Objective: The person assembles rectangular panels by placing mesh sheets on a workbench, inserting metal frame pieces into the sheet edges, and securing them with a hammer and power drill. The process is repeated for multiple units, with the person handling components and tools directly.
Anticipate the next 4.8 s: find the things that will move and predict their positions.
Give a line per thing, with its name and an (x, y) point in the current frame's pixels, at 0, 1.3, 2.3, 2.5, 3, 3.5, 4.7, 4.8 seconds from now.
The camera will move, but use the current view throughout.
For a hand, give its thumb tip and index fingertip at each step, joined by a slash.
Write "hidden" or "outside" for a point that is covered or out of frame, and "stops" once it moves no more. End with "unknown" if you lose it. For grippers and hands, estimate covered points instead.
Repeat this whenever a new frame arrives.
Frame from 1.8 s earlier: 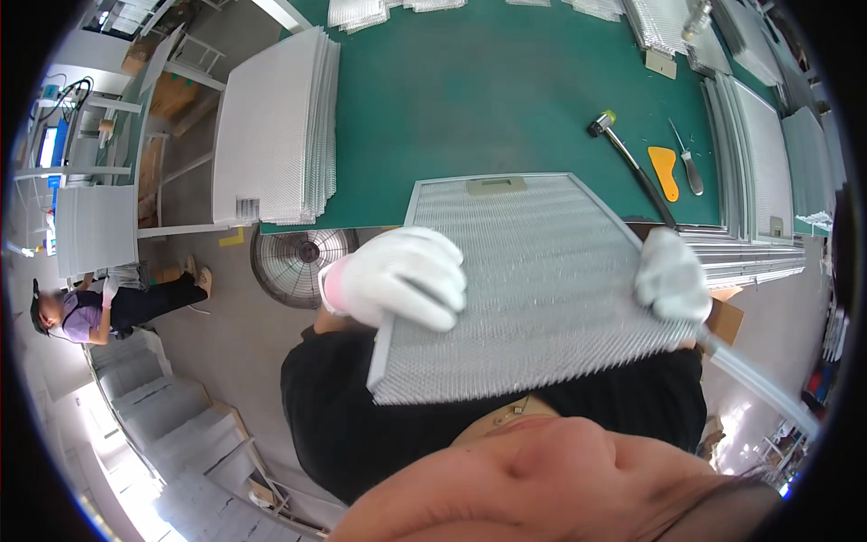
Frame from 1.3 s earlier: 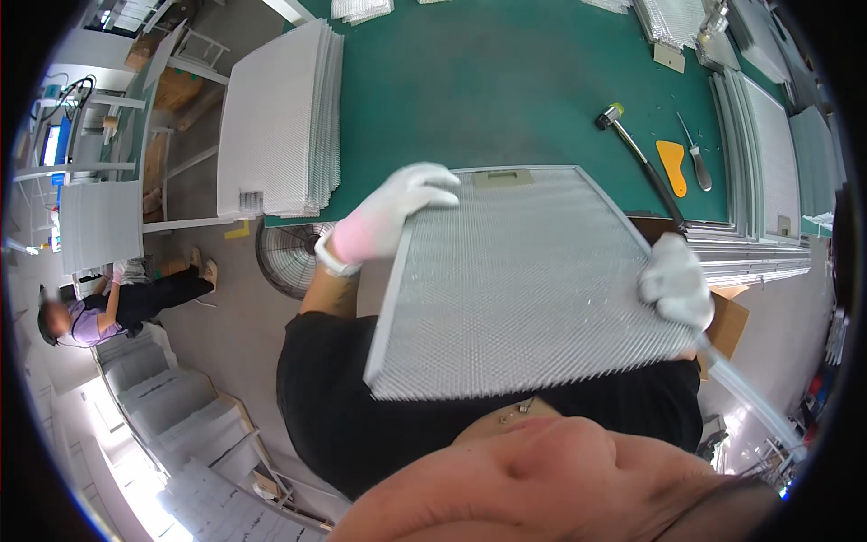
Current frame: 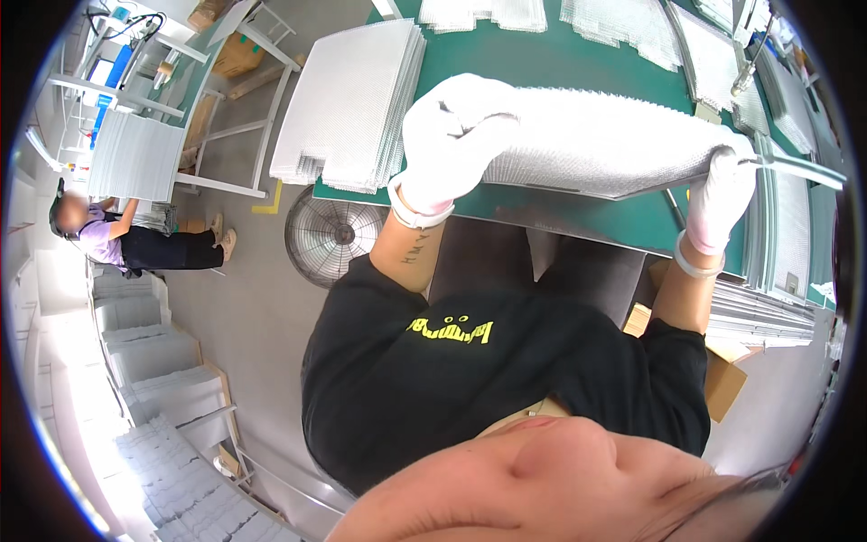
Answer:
metal-framed mesh filter panel: (596, 146) (558, 282) (573, 167) (574, 148) (621, 151) (585, 125) (575, 137) (574, 141)
left hand: (509, 126)/(509, 107) (495, 207)/(513, 188) (495, 153)/(489, 138) (466, 136)/(465, 119) (546, 114)/(553, 96) (488, 93)/(490, 76) (478, 85)/(472, 56) (481, 87)/(471, 52)
right hand: (720, 144)/(712, 129) (655, 349)/(659, 328) (726, 206)/(701, 189) (724, 193)/(697, 188) (733, 174)/(726, 168) (712, 133)/(775, 121) (678, 134)/(659, 94) (675, 134)/(656, 93)

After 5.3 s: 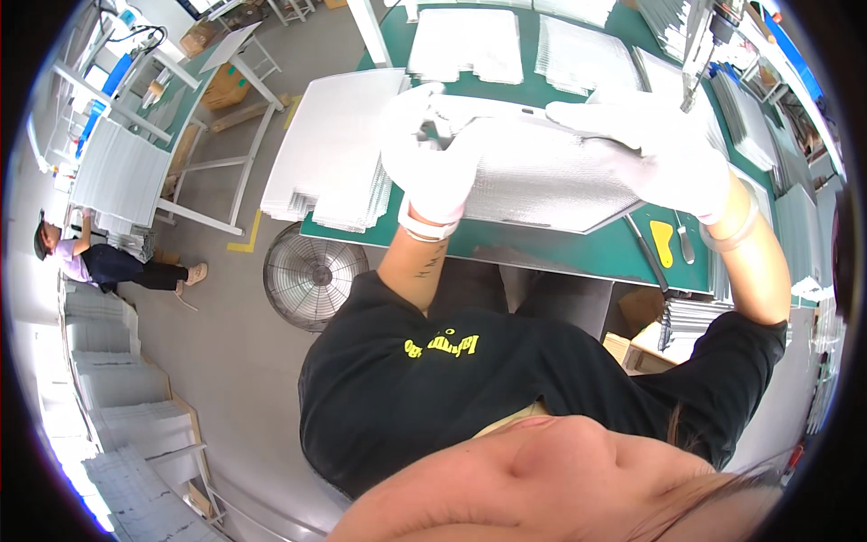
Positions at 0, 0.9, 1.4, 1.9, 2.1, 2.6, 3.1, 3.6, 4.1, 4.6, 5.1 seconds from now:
metal-framed mesh filter panel: (542, 173) (534, 168) (543, 172) (533, 173) (530, 174) (533, 177) (539, 178) (528, 282) (521, 304) (533, 167) (512, 143)
black-handled hammer with yellow tip: (638, 236) (638, 236) (638, 236) (638, 236) (638, 236) (638, 236) (638, 236) (638, 236) (638, 236) (628, 227) (682, 237)
left hand: (484, 122)/(428, 92) (446, 106)/(432, 79) (461, 109)/(442, 81) (458, 110)/(451, 88) (454, 112)/(450, 90) (451, 115)/(443, 96) (470, 119)/(450, 90) (406, 313)/(423, 300) (387, 361)/(389, 362) (463, 144)/(471, 121) (597, 195)/(614, 168)
right hand: (598, 147)/(561, 114) (591, 143)/(559, 109) (531, 109)/(495, 77) (534, 122)/(499, 85) (534, 123)/(501, 89) (537, 126)/(501, 99) (525, 138)/(502, 97) (663, 246)/(654, 224) (555, 244)/(543, 230) (637, 250)/(647, 231) (681, 277)/(687, 240)

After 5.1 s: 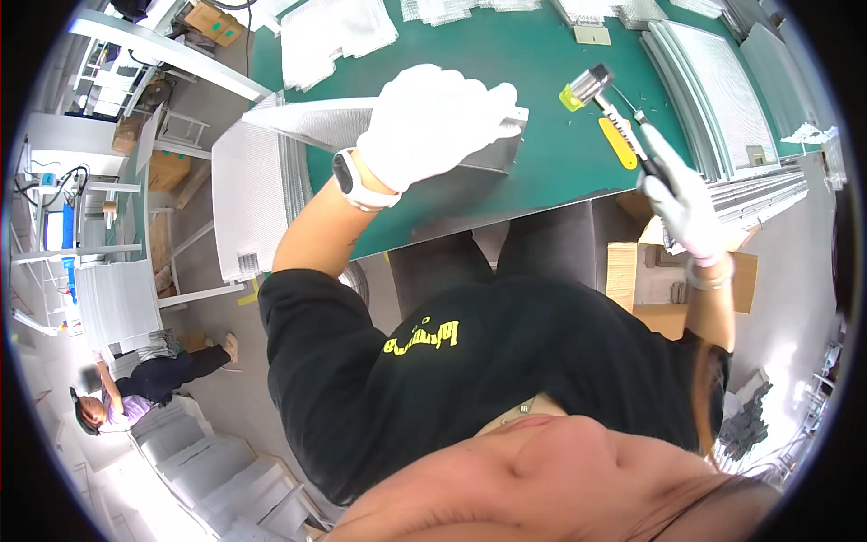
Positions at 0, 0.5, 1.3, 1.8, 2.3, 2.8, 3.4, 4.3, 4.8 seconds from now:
metal-framed mesh filter panel: (373, 129) (388, 116) (383, 144) (386, 121) (388, 117) (375, 139) (395, 171) (416, 205) (520, 254)
black-handled hammer with yellow tip: (629, 135) (636, 91) (575, 138) stops
power drill with screw feeder: hidden hidden hidden hidden outside outside (473, 105) (528, 52) (475, 233)
left hand: (499, 131)/(503, 92) (529, 104)/(507, 76) (525, 146)/(495, 157) (537, 92)/(517, 101) (536, 103)/(528, 98) (537, 115)/(534, 92) (539, 134)/(525, 127) (415, 237)/(409, 217) (517, 228)/(493, 219)
right hand: (649, 179)/(642, 132) (696, 148)/(680, 90) (586, 17)/outside unknown

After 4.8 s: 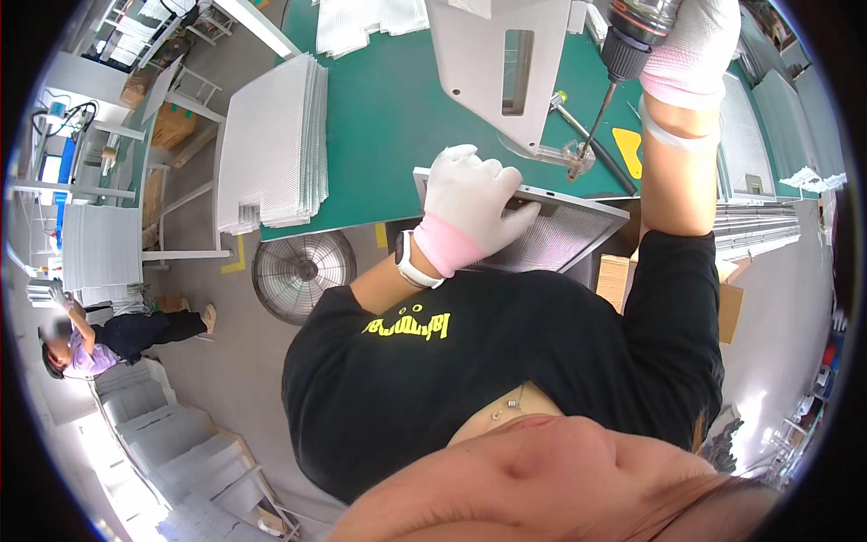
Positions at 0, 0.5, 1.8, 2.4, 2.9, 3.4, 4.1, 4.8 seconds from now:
metal-framed mesh filter panel: (531, 233) (523, 249) (523, 241) (533, 250) (523, 248) (524, 238) (526, 237) (532, 244)
power drill with screw feeder: (634, 24) hidden hidden hidden hidden (531, 49) (584, 88) (619, 100)
left hand: (531, 208)/(510, 195) (514, 238)/(506, 214) (512, 238)/(511, 207) (523, 240)/(525, 216) (520, 235)/(507, 228) (515, 212)/(506, 196) (515, 211)/(505, 196) (532, 230)/(535, 211)

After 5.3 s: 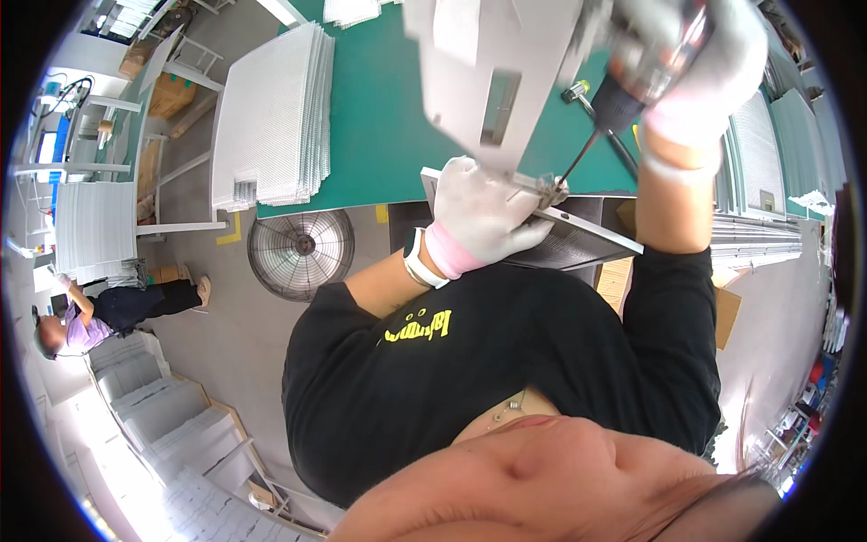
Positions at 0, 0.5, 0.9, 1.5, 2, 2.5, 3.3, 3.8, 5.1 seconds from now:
metal-framed mesh filter panel: (539, 233) (501, 154) (495, 156) (497, 157) (495, 157) (490, 155) (763, 143) (755, 138) (755, 138)
black-handled hammer with yellow tip: (614, 140) (614, 140) (612, 122) (588, 94) (485, 77) (511, 65) (610, 90) stops
power drill with screw feeder: (648, 57) (706, 5) outside outside stops
notched mesh sheet: (260, 122) (260, 122) (260, 122) (260, 122) (260, 122) (260, 122) (260, 122) (265, 108) (478, 107)
left hand: (542, 214)/(540, 193) (489, 53)/(481, 22) (414, 243)/(402, 218) (434, 255)/(449, 249) (440, 255)/(454, 250) (431, 240)/(440, 229) (280, 158)/(244, 152) (295, 154)/(259, 159) outside

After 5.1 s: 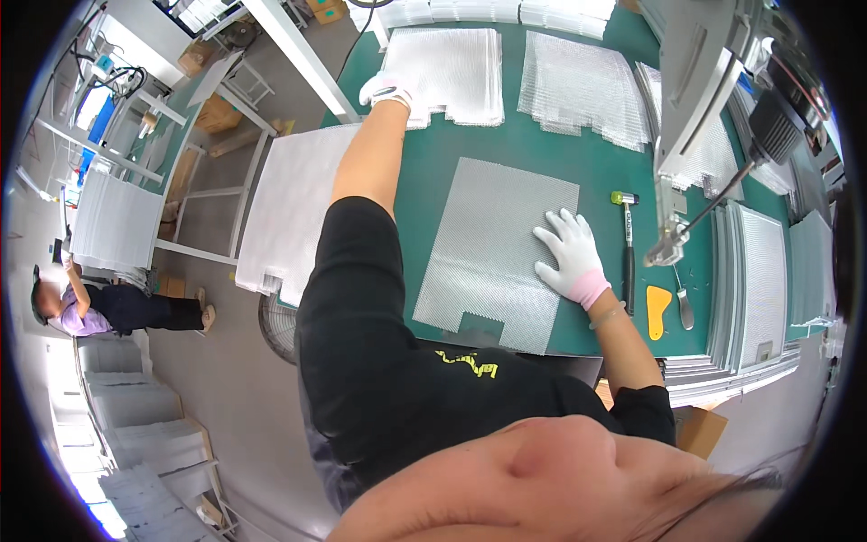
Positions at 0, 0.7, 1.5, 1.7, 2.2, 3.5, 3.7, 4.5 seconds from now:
notched mesh sheet: (442, 73) (498, 208) (498, 257) (499, 257) (499, 255) (501, 255) (501, 255) hidden
notched mesh sheet: hidden (436, 97) (436, 97) (436, 97) (436, 97) (443, 84) (447, 90) (505, 260)
left hand: (408, 91)/(394, 91) (412, 189)/(409, 158) (457, 302)/(430, 268) (456, 302)/(429, 268) (456, 300)/(428, 267) (514, 22)/(519, 25) (472, 76)/(461, 59) (457, 303)/(426, 264)
right hand: (540, 266)/(539, 230) (596, 222)/(577, 197) (557, 298)/(586, 259) (555, 298)/(578, 261) (553, 296)/(569, 265) (577, 296)/(589, 276) (582, 291)/(593, 270) (555, 298)/(602, 253)

